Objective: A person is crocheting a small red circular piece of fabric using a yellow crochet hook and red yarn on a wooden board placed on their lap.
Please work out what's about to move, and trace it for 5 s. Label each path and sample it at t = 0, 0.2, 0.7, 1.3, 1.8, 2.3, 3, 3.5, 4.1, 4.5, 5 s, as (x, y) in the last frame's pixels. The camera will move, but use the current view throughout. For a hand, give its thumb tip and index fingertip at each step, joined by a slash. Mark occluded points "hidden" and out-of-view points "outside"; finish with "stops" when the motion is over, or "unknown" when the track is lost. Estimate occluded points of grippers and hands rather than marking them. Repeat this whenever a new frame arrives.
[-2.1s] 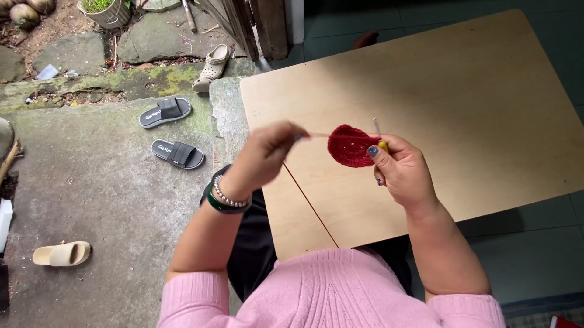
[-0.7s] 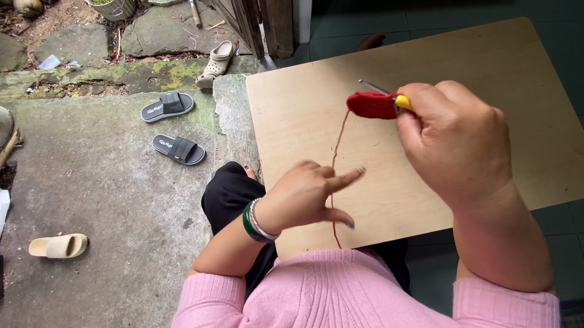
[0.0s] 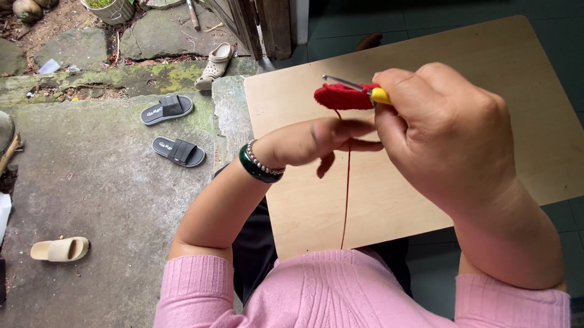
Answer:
red crocheted circle with trailing yarn: (345, 97) (343, 84) (363, 129) (338, 161) (324, 158) (329, 161) (336, 167) (342, 182) (339, 175) (348, 180) (345, 186)
yellow crochet hook: (379, 95) (374, 79) (393, 111) (359, 147) (351, 160) (375, 161) (380, 173) (378, 163) (380, 173) (380, 163) (387, 164)
left hand: (327, 128)/(386, 123) (310, 97)/(399, 100) (320, 124)/(321, 50) (341, 148)/(308, 94) (333, 152)/(287, 103) (348, 158)/(299, 109) (348, 163)/(304, 108) (348, 172)/(308, 113) (347, 174)/(315, 114) (352, 174)/(302, 117) (348, 178)/(316, 111)
right hand: (398, 96)/(380, 87) (398, 87)/(387, 87) (402, 120)/(386, 124) (357, 161)/(355, 149) (365, 181)/(369, 154) (362, 172)/(364, 150) (365, 167)/(371, 162) (368, 161)/(370, 154) (359, 167)/(363, 164) (378, 161)/(376, 153) (385, 163)/(381, 157)

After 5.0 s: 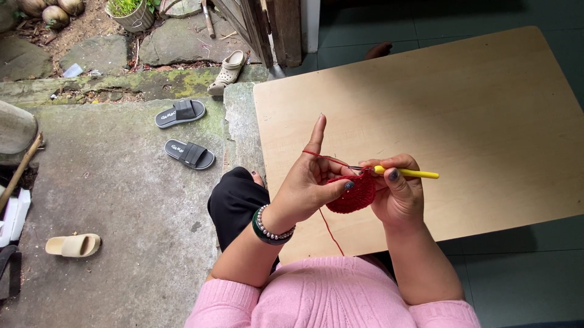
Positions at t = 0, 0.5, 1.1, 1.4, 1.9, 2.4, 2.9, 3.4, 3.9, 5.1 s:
red crocheted circle with trailing yarn: (350, 193) (343, 194) (341, 192) (340, 187) (340, 181) (330, 209) (338, 193) (354, 193) (343, 184) (340, 184)
yellow crochet hook: (393, 172) (396, 175) (410, 180) (405, 193) (387, 226) (372, 229) (394, 224) (405, 181) (398, 173) (398, 172)
left hand: (353, 185)/(323, 119) (347, 187)/(334, 120) (338, 189)/(332, 123) (335, 186)/(327, 122) (338, 180)/(327, 121) (337, 197)/(363, 148) (334, 188)/(351, 141) (352, 192)/(360, 145) (346, 186)/(344, 130) (347, 179)/(341, 132)
right hand: (391, 172)/(388, 165) (387, 176)/(382, 172) (388, 182)/(387, 179) (378, 188)/(376, 184) (360, 201)/(360, 191) (352, 222)/(346, 222) (369, 217)/(366, 214) (396, 179)/(391, 175) (388, 168)/(384, 164) (390, 165)/(383, 162)

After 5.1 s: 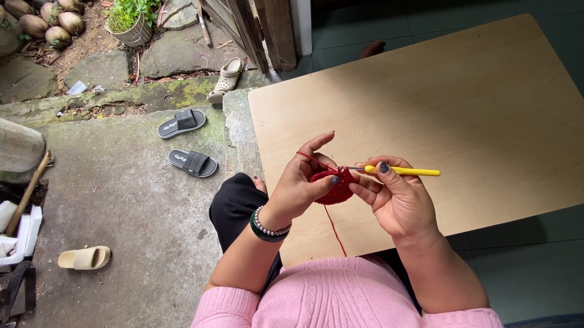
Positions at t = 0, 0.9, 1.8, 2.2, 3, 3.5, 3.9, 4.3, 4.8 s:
red crocheted circle with trailing yarn: (333, 186) (332, 179) (330, 175) (335, 179) (335, 180) (339, 196) (336, 198) stops
yellow crochet hook: (391, 170) (378, 180) (373, 179) (382, 184) (380, 184) (401, 192) (409, 201) (413, 205) (413, 209)
left hand: (339, 181)/(330, 133) (344, 186)/(328, 127) (345, 180)/(312, 126) (351, 182)/(316, 127) (347, 177)/(303, 136) (350, 199)/(333, 133) (347, 208)/(339, 139) (345, 209)/(349, 147) (342, 210)/(355, 155)
right hand: (382, 164)/(375, 161) (375, 177)/(363, 168) (372, 177)/(362, 165) (379, 179)/(368, 170) (376, 181)/(367, 169) (394, 192)/(384, 185) (401, 202)/(390, 198) (404, 208)/(392, 203) (400, 213)/(389, 208)

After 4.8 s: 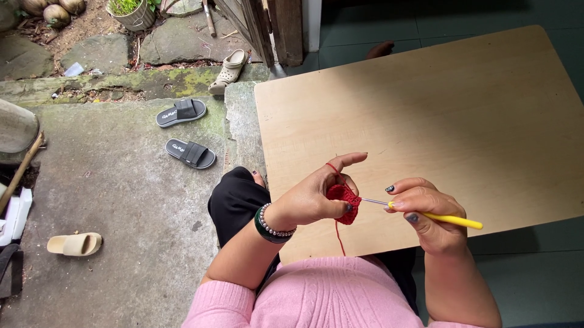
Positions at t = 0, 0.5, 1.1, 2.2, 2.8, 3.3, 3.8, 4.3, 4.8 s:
red crocheted circle with trailing yarn: (343, 203) (349, 193) (348, 190) (344, 198) (343, 203) (348, 202) (347, 209) (349, 208) (350, 202)
yellow crochet hook: (421, 214) (395, 191) (396, 190) (415, 207) (427, 212) (424, 216) (417, 228) (404, 233) (392, 235)
left hand: (348, 211)/(364, 157) (359, 196)/(359, 146) (361, 188)/(350, 135) (356, 208)/(356, 148) (351, 211)/(368, 164) (358, 208)/(370, 161) (359, 199)/(367, 160) (359, 196)/(367, 160) (357, 190)/(360, 153)
right hand: (407, 217)/(396, 211) (397, 189)/(386, 183) (397, 187)/(387, 180) (407, 211)/(397, 205) (423, 218)/(410, 213) (415, 221)/(404, 213) (404, 230)/(395, 223) (391, 236)/(387, 224) (383, 237)/(379, 226)

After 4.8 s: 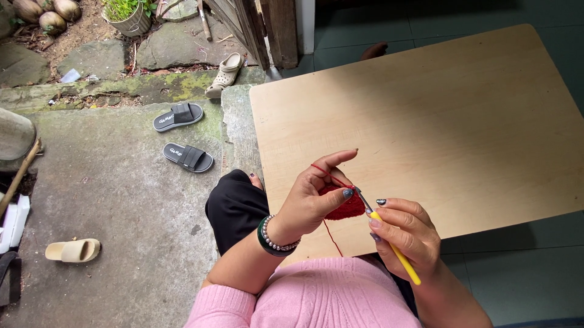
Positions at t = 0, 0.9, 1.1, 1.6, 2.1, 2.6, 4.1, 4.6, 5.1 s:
red crocheted circle with trailing yarn: (344, 202) (339, 196) (338, 194) (342, 195) (340, 190) (337, 190) (339, 190) (339, 190) (338, 202)
yellow crochet hook: (386, 234) (362, 208) (361, 207) (378, 186) (398, 210) (372, 218) (362, 220) (382, 195) (378, 198)
left hand: (351, 191)/(353, 153) (351, 197)/(359, 161) (350, 199)/(359, 162) (354, 193)/(355, 182) (343, 178)/(338, 172) (342, 178)/(338, 172) (348, 181)/(347, 171) (352, 189)/(345, 163) (351, 204)/(345, 153)
right hand: (377, 236)/(373, 225) (360, 191)/(360, 193) (362, 193)/(360, 196) (371, 184)/(362, 181) (386, 216)/(388, 201) (359, 215)/(367, 209) (351, 213)/(358, 208) (388, 197)/(376, 180) (378, 198)/(366, 182)

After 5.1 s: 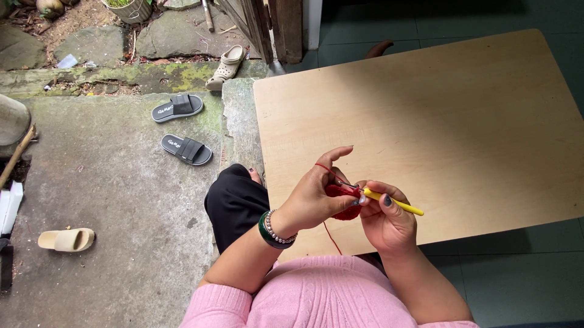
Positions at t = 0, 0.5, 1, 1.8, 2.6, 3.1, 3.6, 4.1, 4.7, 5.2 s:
red crocheted circle with trailing yarn: (344, 201) (342, 200) (348, 199) (343, 202) (339, 196) (343, 207) (338, 199) (354, 197) (344, 187) (344, 184)
yellow crochet hook: (383, 198) (385, 196) (377, 197) (401, 188) (410, 197) (370, 223) (396, 233) (403, 196) (388, 185) (384, 178)
left hand: (357, 203)/(353, 151) (349, 194)/(338, 137) (355, 193)/(347, 143) (349, 203)/(359, 181) (342, 199)/(356, 174) (349, 199)/(351, 161) (336, 200)/(356, 165) (349, 197)/(363, 169) (359, 193)/(359, 164) (355, 189)/(357, 153)
right hand: (383, 198)/(372, 182) (385, 195)/(372, 179) (370, 194)/(365, 179) (400, 188)/(386, 187) (396, 196)/(382, 193) (359, 218)/(354, 213) (378, 238)/(372, 224) (407, 194)/(393, 191) (389, 182)/(377, 177) (389, 173)/(373, 166)

